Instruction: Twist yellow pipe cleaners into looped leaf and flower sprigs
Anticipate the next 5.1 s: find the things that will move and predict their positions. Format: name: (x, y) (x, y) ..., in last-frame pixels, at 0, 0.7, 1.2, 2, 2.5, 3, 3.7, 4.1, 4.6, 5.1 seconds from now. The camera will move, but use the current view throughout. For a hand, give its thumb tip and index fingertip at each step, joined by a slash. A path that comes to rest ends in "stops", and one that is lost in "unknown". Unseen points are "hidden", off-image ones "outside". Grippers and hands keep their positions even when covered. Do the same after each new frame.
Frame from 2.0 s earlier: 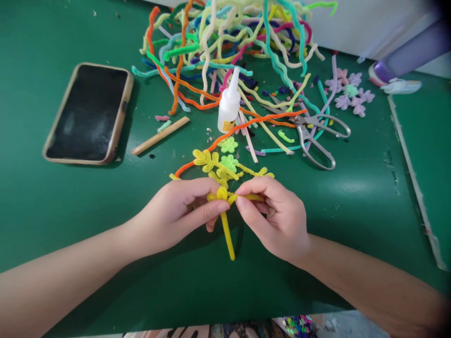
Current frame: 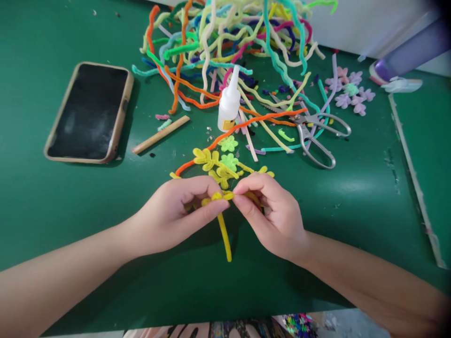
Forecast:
yellow pipe cleaner with looped leaves: (221, 198) (217, 194) (220, 194) (220, 196) (219, 196) (216, 198) (216, 202) (219, 204) (221, 224) (217, 223)
left hand: (226, 202)/(217, 214) (222, 200)/(222, 201) (224, 199)/(223, 207) (223, 202)/(219, 211) (222, 198)/(220, 208) (218, 193)/(212, 207) (218, 192)/(216, 204) (216, 193)/(215, 206) (221, 219)/(225, 227) (215, 217)/(225, 219)
right hand: (236, 202)/(235, 199) (236, 199)/(235, 198) (237, 196)/(235, 194) (240, 197)/(236, 194) (237, 199)/(233, 197) (229, 208)/(228, 210) (226, 213)/(218, 207) (229, 207)/(221, 207) (227, 227)/(215, 235) (230, 228)/(204, 247)

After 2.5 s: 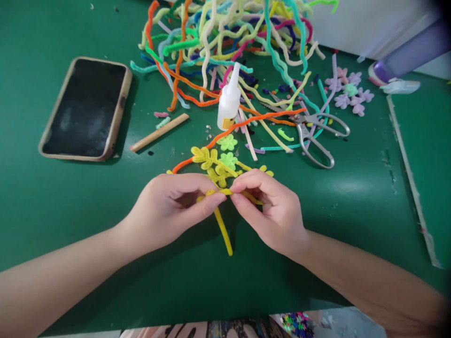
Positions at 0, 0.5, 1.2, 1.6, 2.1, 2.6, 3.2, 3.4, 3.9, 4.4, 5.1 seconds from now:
yellow pipe cleaner with looped leaves: (218, 194) (215, 197) (215, 201) (218, 203) (220, 223) (217, 222) (220, 223) (221, 225) (221, 222) (221, 214) (222, 207)
left hand: (221, 197)/(219, 207) (217, 192)/(211, 206) (217, 191)/(215, 203) (215, 192)/(214, 205) (220, 218)/(224, 226) (214, 215)/(224, 218) (222, 216)/(229, 223) (221, 219)/(229, 227) (220, 217)/(225, 225) (220, 211)/(223, 218) (220, 202)/(222, 211)
right hand: (236, 197)/(232, 196) (228, 207)/(227, 209) (226, 212)/(217, 206) (228, 206)/(220, 206) (226, 226)/(214, 235) (230, 227)/(202, 246) (229, 229)/(226, 239) (225, 235)/(229, 240) (220, 233)/(230, 237) (219, 231)/(228, 228) (222, 222)/(227, 226)

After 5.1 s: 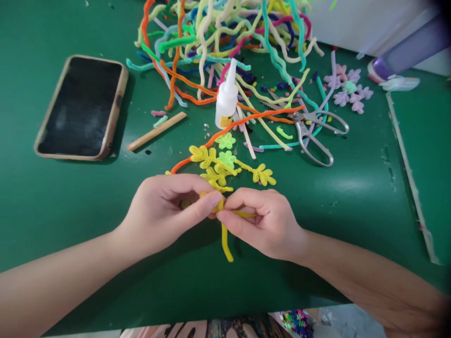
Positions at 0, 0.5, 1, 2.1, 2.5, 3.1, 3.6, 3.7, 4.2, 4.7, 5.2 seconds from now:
yellow pipe cleaner with looped leaves: (220, 206) (220, 207) (225, 194) (224, 198) (223, 197) (222, 195) (220, 193) (220, 193) (219, 192) (219, 192) (221, 196)
left hand: (218, 200)/(220, 210) (220, 200)/(215, 214) (219, 213)/(235, 183) (221, 203)/(230, 193) (224, 202)/(226, 194) (224, 201)/(223, 199) (227, 199)/(219, 200) (226, 199)/(218, 200) (223, 198)/(215, 203) (221, 199)/(213, 206) (215, 202)/(227, 183)
right hand: (220, 221)/(225, 225) (220, 216)/(231, 226) (226, 206)/(235, 215) (226, 207)/(233, 215) (226, 208)/(232, 214) (226, 210)/(230, 215) (225, 212)/(230, 216) (225, 211)/(230, 216) (223, 211)/(231, 216) (221, 212)/(229, 216) (223, 208)/(231, 215)

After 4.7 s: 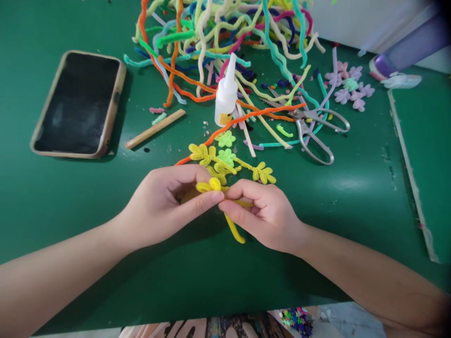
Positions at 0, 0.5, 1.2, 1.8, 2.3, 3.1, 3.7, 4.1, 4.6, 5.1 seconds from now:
yellow pipe cleaner with looped leaves: (218, 190) (220, 194) (222, 192) (219, 193) (216, 190) (220, 196) (217, 190) (220, 200) (215, 192) (217, 194)
left hand: (220, 197)/(212, 204) (214, 200)/(226, 181) (221, 197)/(219, 198) (218, 197)/(215, 208) (215, 194)/(207, 204) (219, 201)/(212, 213) (213, 190)/(211, 199) (216, 202)/(206, 214) (213, 197)/(206, 208) (214, 197)/(207, 209)
right hand: (221, 211)/(229, 215) (223, 207)/(230, 213) (223, 211)/(232, 216) (219, 216)/(230, 222) (223, 210)/(226, 210) (228, 203)/(225, 201) (230, 197)/(231, 190) (230, 203)/(232, 203) (227, 202)/(231, 199) (226, 205)/(223, 197)

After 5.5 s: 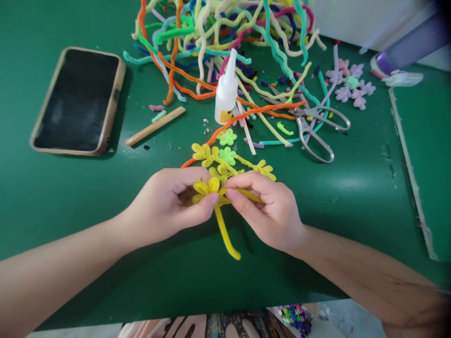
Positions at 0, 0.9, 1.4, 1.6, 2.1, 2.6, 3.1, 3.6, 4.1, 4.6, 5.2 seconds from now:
yellow pipe cleaner with looped leaves: (217, 192) (212, 185) (216, 190) (216, 189) (217, 186) (211, 185) (215, 205) (218, 225) (212, 202) (214, 192) (214, 190)
left hand: (215, 195)/(207, 207) (212, 187)/(202, 199) (215, 192)/(206, 205) (215, 191)/(208, 204) (222, 195)/(220, 198) (215, 189)/(215, 191) (219, 208)/(222, 209) (219, 225)/(228, 232) (219, 210)/(224, 211) (219, 198)/(222, 201) (220, 194)/(220, 194)
right hand: (228, 197)/(222, 194) (231, 193)/(239, 197) (224, 206)/(230, 208) (225, 205)/(230, 209) (225, 202)/(232, 208) (235, 194)/(227, 197) (228, 217)/(219, 232) (227, 243)/(224, 245) (222, 221)/(227, 218) (220, 210)/(230, 213) (224, 203)/(228, 210)

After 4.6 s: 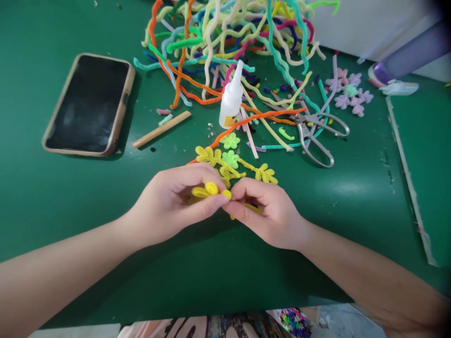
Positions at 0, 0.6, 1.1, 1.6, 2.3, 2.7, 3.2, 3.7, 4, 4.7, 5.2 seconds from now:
yellow pipe cleaner with looped leaves: (219, 193) (219, 192) (222, 192) (224, 194) (242, 151) (237, 127) (235, 131) (232, 124) (232, 129) (230, 126) (231, 131)
left hand: (224, 200)/(227, 202) (224, 196)/(225, 196) (204, 186)/(235, 181) (223, 195)/(240, 192) (244, 156)/(243, 152) (247, 136)/(235, 141) (250, 138)/(237, 147) (244, 128)/(238, 137) (245, 134)/(238, 144) (243, 134)/(241, 133) (241, 144)/(245, 126)
right hand: (225, 212)/(234, 214) (229, 204)/(231, 212) (227, 202)/(233, 204) (231, 202)/(236, 204) (248, 165)/(252, 167) (243, 145)/(246, 148) (241, 148)/(241, 153) (246, 141)/(243, 145) (242, 147)/(242, 150) (246, 143)/(244, 149) (243, 146)/(242, 150)

